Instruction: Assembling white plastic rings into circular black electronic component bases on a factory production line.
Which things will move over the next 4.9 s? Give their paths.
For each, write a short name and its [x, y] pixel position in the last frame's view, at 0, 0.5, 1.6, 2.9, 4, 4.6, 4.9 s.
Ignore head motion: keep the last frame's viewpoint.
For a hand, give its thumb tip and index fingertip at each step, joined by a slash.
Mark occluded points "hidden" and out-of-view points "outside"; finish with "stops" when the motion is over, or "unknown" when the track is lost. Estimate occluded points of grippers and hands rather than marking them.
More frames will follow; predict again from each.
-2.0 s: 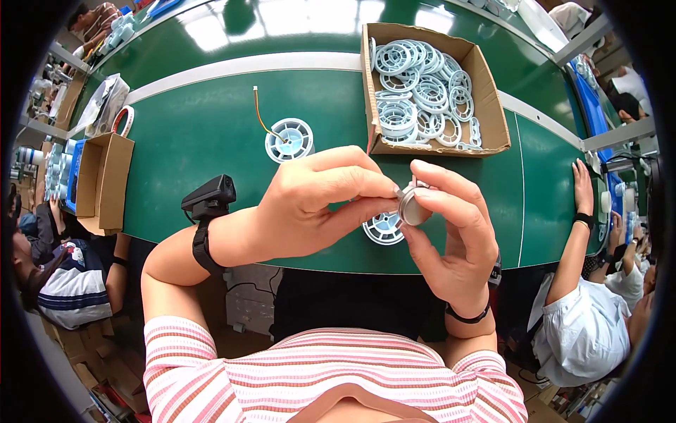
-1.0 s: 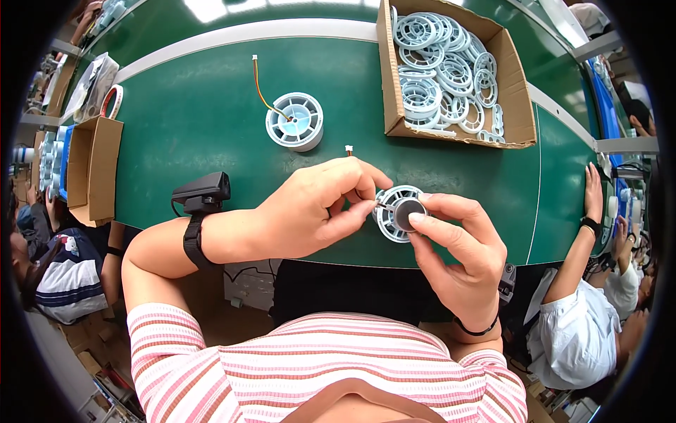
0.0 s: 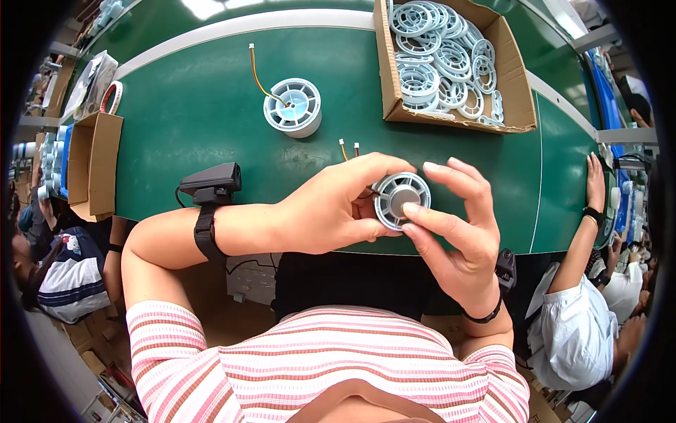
round silver motor: [405, 203] [396, 244] [391, 177] [404, 201] [408, 201] hidden hidden
light blue wired housing: [401, 201] [399, 226] [390, 179] [397, 198] [403, 200] [578, 186] [578, 186]
white spoked plastic ring: hidden hidden [443, 185] [402, 201] [406, 202] [585, 183] hidden
light blue housing with yellow wire: [293, 107] [293, 107] [293, 107] [293, 107] [293, 107] [331, 121] [375, 153]
left hand: [381, 228]/[414, 177] [382, 239]/[423, 208] [382, 208]/[400, 147] [389, 228]/[417, 175] [397, 209]/[417, 173] [344, 154]/[339, 92] [377, 182]/[387, 114]
right hand: [408, 226]/[413, 194] [388, 255]/[417, 163] [448, 221]/[451, 186] [404, 230]/[409, 163] [396, 226]/[401, 176] [470, 194]/[497, 162] [387, 204]/[395, 158]

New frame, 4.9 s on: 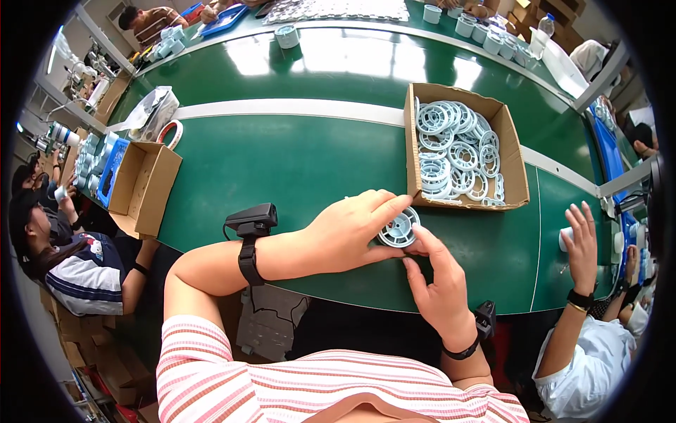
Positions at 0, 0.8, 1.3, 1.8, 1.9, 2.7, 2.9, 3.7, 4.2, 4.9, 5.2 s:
light blue housing with yellow wire: [397, 226] [353, 125] [373, 144] stops
light blue wired housing: hidden [496, 42] [496, 42] [489, 44] [475, 41] [480, 41] [482, 49] [295, 147] stops
light blue wired housing: [286, 37] [286, 37] [286, 37] [286, 37] [286, 37] [286, 37] [286, 37] [286, 37] [437, 48] hidden hidden
left hand: [397, 250]/[408, 196] [364, 149]/[361, 103] [370, 157]/[369, 112] [288, 93]/[303, 86] [288, 94]/[305, 92] [279, 93]/[300, 100] [280, 95]/[299, 104] [241, 93]/[259, 98] [246, 90]/[264, 98] [240, 93]/[260, 103] [235, 94]/[254, 105]
right hand: [404, 269]/[412, 231] [508, 251]/[513, 235] [504, 68]/[518, 53] [477, 52]/[486, 38] [464, 48]/[474, 33] [467, 44]/[480, 37] [472, 51]/[488, 49] [310, 166]/[281, 140] [430, 65]/[432, 48] [475, 26]/[486, 22] [470, 31]/[483, 28]

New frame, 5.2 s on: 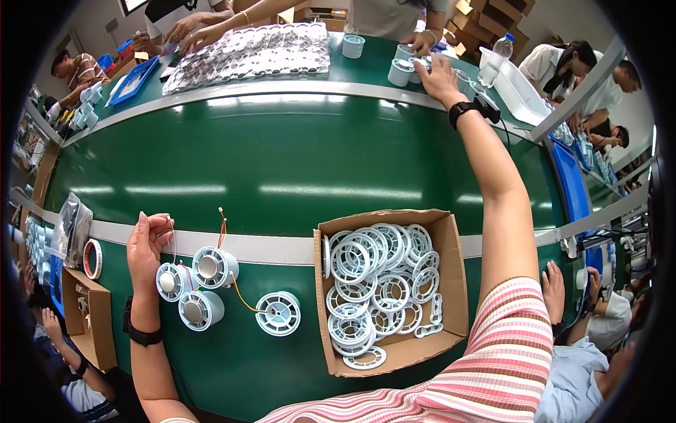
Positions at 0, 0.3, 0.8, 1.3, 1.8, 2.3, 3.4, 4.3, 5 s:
light blue housing with yellow wire: [278, 313] [278, 313] [278, 313] [278, 313] [278, 313] [279, 338] [434, 87] hidden hidden
light blue wired housing: [400, 72] [394, 69] [387, 66] [301, 133] [225, 299] [223, 347] stops
light blue wired housing: hidden hidden hidden [314, 98] [197, 267] [182, 307] stops
light blue wired housing: hidden hidden hidden hidden hidden hidden hidden [462, 110] [229, 260]
left hand: [138, 214]/[162, 220] [143, 213]/[166, 221] [148, 212]/[172, 220] [155, 205]/[178, 211] [137, 203]/[163, 200] [147, 201]/[170, 206] [139, 210]/[160, 216] [141, 209]/[164, 213] [142, 201]/[169, 199]
right hand: [413, 66]/[430, 57] [384, 70]/[408, 57] [373, 61]/[400, 56] [312, 144]/[314, 106] [246, 310]/[205, 293] [313, 347]/[292, 323] [429, 80]/[446, 65] [451, 110]/[463, 97] [249, 274]/[215, 247]

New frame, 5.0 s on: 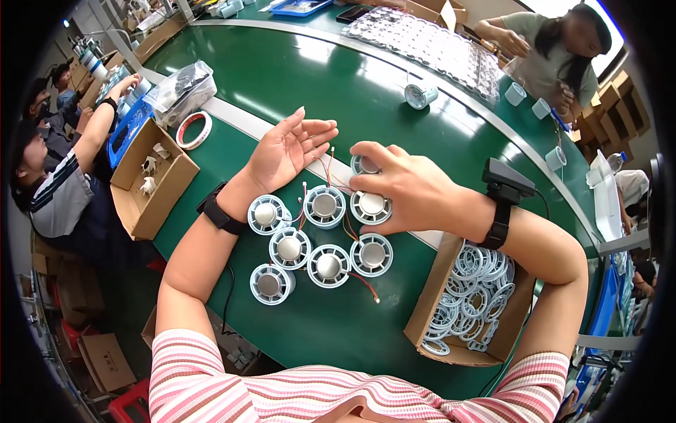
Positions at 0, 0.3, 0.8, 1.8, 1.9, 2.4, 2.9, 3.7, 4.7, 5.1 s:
light blue wired housing: [267, 215] [267, 215] [263, 225] stops
light blue wired housing: [372, 254] [372, 254] [372, 254] [355, 314] [346, 301] [346, 301] [352, 321] [384, 366] [385, 363] [384, 371]
light blue wired housing: [371, 204] [343, 233] stops
light blue wired housing: [365, 165] [335, 187] [340, 193] stops
light blue wired housing: [556, 159] [556, 159] [555, 155] [374, 291] stops
white spoked plastic ring: hidden hidden hidden hidden hidden hidden [407, 374] [421, 382] [392, 387] [387, 382]
left hand: [296, 107]/[325, 122] [297, 108]/[330, 126] [318, 146]/[352, 165] [308, 100]/[322, 108] [301, 95]/[313, 102] [259, 154]/[285, 146] [329, 338]/[373, 330] [366, 387]/[404, 362] stops
right hand: [371, 226]/[357, 186] [351, 255]/[325, 205] [542, 150]/[550, 139] [348, 358]/[336, 345] [389, 339]/[390, 330] [468, 282]/[470, 274] [413, 375]/[427, 360] [402, 391]/[443, 373] [382, 395]/[427, 378] [377, 394]/[409, 370]

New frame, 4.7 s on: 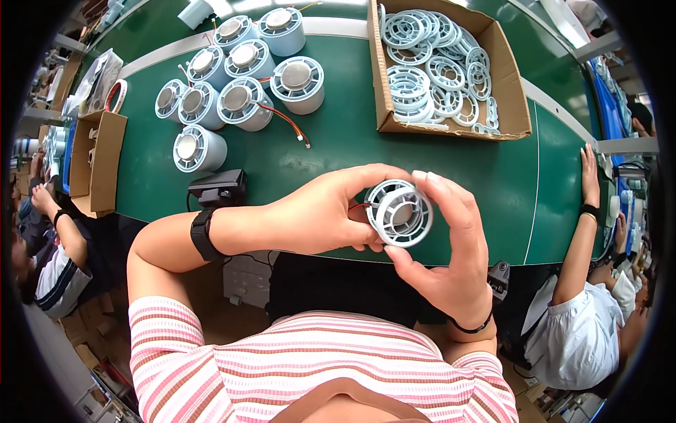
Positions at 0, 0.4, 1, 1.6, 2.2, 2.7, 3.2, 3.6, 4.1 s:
light blue wired housing: [391, 206] [393, 215] [393, 219] [502, 181] hidden hidden hidden hidden hidden
light blue wired housing: [298, 84] [298, 84] [298, 84] [298, 84] [372, 195] [372, 183] [390, 201] stops
white spoked plastic ring: [404, 216] [395, 216] [395, 217] [514, 181] hidden hidden hidden hidden hidden
white spoked plastic ring: hidden hidden hidden hidden [456, 71] [434, 192] [404, 203] [394, 206] [393, 207]
left hand: [380, 241]/[408, 183] [380, 242]/[411, 188] [389, 225]/[409, 194] [324, 115]/[338, 65] [368, 223]/[389, 167] [365, 215]/[385, 157] [381, 233]/[404, 173] [384, 235]/[406, 181] [381, 225]/[406, 185]
right hand: [400, 241]/[437, 172] [395, 245]/[409, 175] [394, 247]/[400, 187] [491, 196]/[509, 156] [460, 96]/[466, 82] [431, 217]/[440, 190] [394, 230]/[414, 171] [381, 233]/[401, 175] [375, 238]/[397, 177]

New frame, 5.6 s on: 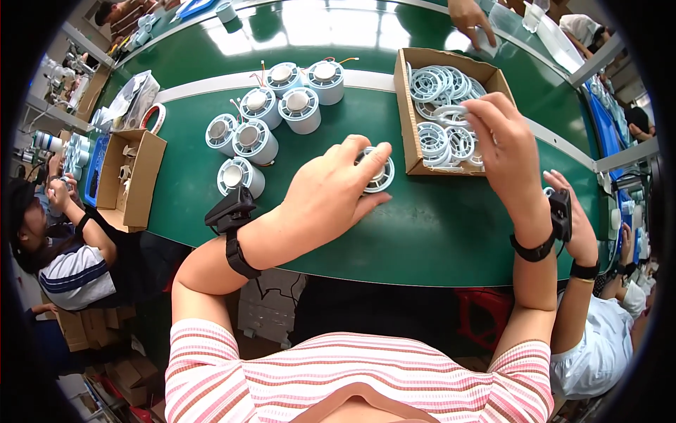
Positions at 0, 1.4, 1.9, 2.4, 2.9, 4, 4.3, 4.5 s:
light blue wired housing: [240, 178] [240, 178] [240, 178] [240, 178] [265, 188] [400, 227] stops
light blue wired housing: [374, 169] [418, 232] [421, 235] [430, 237] [541, 197] hidden hidden hidden
white spoked plastic ring: [452, 114] [422, 236] [423, 239] [434, 237] [546, 196] hidden hidden hidden
white spoked plastic ring: hidden hidden hidden hidden hidden [435, 127] [454, 208] [436, 235]
left hand: [377, 198]/[382, 148] [408, 256]/[429, 211] [410, 248]/[431, 214] [409, 238]/[415, 207] [278, 209]/[261, 168] [390, 253]/[416, 208] [388, 250]/[405, 198] [390, 253]/[413, 204]
right hand: [465, 123]/[462, 110] [416, 258]/[427, 208] [413, 266]/[419, 210] [430, 252]/[433, 210] [525, 182]/[533, 161] [433, 147]/[444, 135] [459, 234]/[465, 218] [441, 260]/[444, 243]

